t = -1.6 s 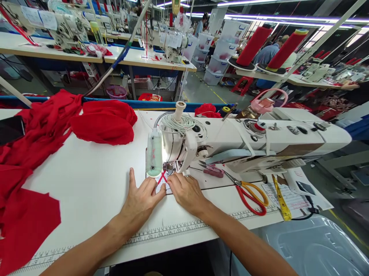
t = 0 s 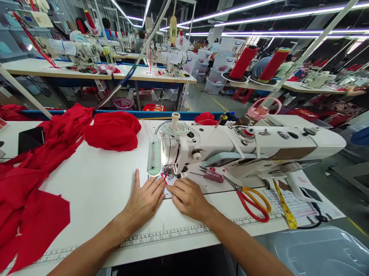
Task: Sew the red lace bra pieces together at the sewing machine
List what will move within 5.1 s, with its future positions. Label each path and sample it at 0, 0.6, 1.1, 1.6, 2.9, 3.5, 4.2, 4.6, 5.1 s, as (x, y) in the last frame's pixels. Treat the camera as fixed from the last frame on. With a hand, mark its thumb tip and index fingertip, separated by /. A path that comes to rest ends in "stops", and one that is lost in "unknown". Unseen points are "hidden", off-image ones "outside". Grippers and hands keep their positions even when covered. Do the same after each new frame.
right hand: (174, 191)/(166, 189) (174, 191)/(166, 190) (172, 186)/(166, 178) (174, 187)/(166, 182) (175, 190)/(167, 184) (176, 190)/(167, 186) (176, 191)/(168, 187) (176, 190)/(168, 187) (175, 186)/(165, 180)

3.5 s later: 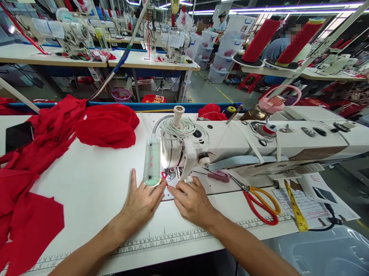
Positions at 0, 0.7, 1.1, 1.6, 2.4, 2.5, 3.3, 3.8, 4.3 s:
left hand: (161, 192)/(167, 181) (161, 192)/(167, 183) (161, 191)/(167, 184) (163, 194)/(167, 187) (161, 194)/(167, 190) (159, 193)/(166, 190) (160, 191)/(168, 185) (161, 192)/(167, 189) (161, 193)/(167, 191)
right hand: (177, 192)/(168, 187) (177, 193)/(169, 188) (177, 193)/(169, 188) (176, 188)/(165, 181) (176, 187)/(165, 177) (176, 187)/(165, 177) (177, 189)/(167, 183) (177, 193)/(169, 190) (177, 195)/(170, 194)

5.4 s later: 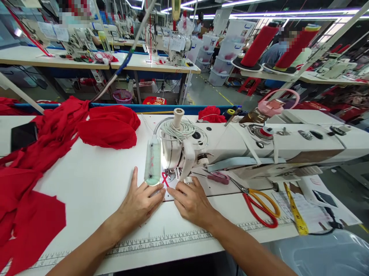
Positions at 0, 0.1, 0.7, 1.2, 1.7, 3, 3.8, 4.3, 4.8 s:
crossed red ribbon loop: (165, 179) (167, 185) (161, 190) (162, 189) (162, 190) (161, 198) (165, 194) (164, 192) (165, 190)
red lace bra cup piece: hidden hidden hidden (105, 135) (101, 153) outside (132, 247) (132, 247) (136, 239)
red lace bra cup piece: hidden hidden hidden hidden (112, 154) (106, 180) stops
left hand: (162, 195)/(167, 192) (163, 197)/(167, 194) (131, 155)/(129, 153) (121, 140)/(118, 137) (111, 134)/(109, 137) (93, 258)/(100, 252) (148, 200)/(159, 202) (149, 203)/(156, 205) (154, 196)/(158, 195)
right hand: (178, 194)/(169, 190) (178, 194)/(168, 192) (178, 196)/(167, 198) (179, 196)/(166, 197) (179, 196)/(166, 199) outside/(88, 270) (172, 198)/(166, 196) (167, 199)/(167, 194) (168, 198)/(167, 194)

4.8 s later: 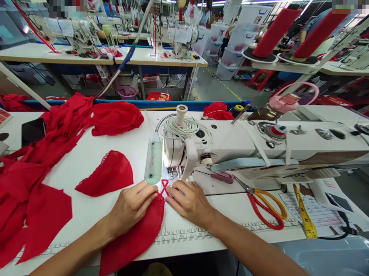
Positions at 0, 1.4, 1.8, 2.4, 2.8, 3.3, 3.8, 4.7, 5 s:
red lace bra cup piece: (135, 234) (142, 221) (142, 221) (142, 216) (143, 216) (144, 214) (145, 212) (145, 208) (146, 206)
left hand: (153, 192)/(158, 192) (161, 180)/(160, 184) (162, 181)/(158, 184) (164, 181)/(157, 180) unknown
right hand: (167, 195)/(167, 190) (170, 193)/(170, 193) (170, 193)/(169, 193) (171, 192)/(169, 191) (168, 189)/(168, 181) (169, 190)/(169, 184) (171, 189)/(170, 187) (176, 184)/(169, 176) (179, 183)/(168, 176)

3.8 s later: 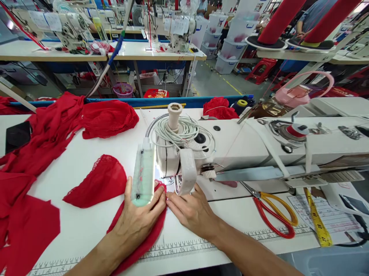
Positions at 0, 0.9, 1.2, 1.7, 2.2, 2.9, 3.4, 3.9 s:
red lace bra cup piece: (140, 226) (141, 219) (141, 217) (141, 216) (140, 222) stops
left hand: (152, 202)/(165, 193) (154, 198)/(166, 189) (153, 197)/(166, 190) (153, 197)/(167, 189) (157, 184)/(161, 182) (161, 178)/(154, 186) (161, 179)/(157, 182) (155, 185)/(162, 180)
right hand: (169, 197)/(168, 195) (174, 191)/(166, 182) (177, 190)/(165, 182) (174, 191)/(167, 183) (165, 195)/(168, 191) (168, 194)/(172, 199) (165, 195)/(171, 195) (165, 195)/(168, 185)

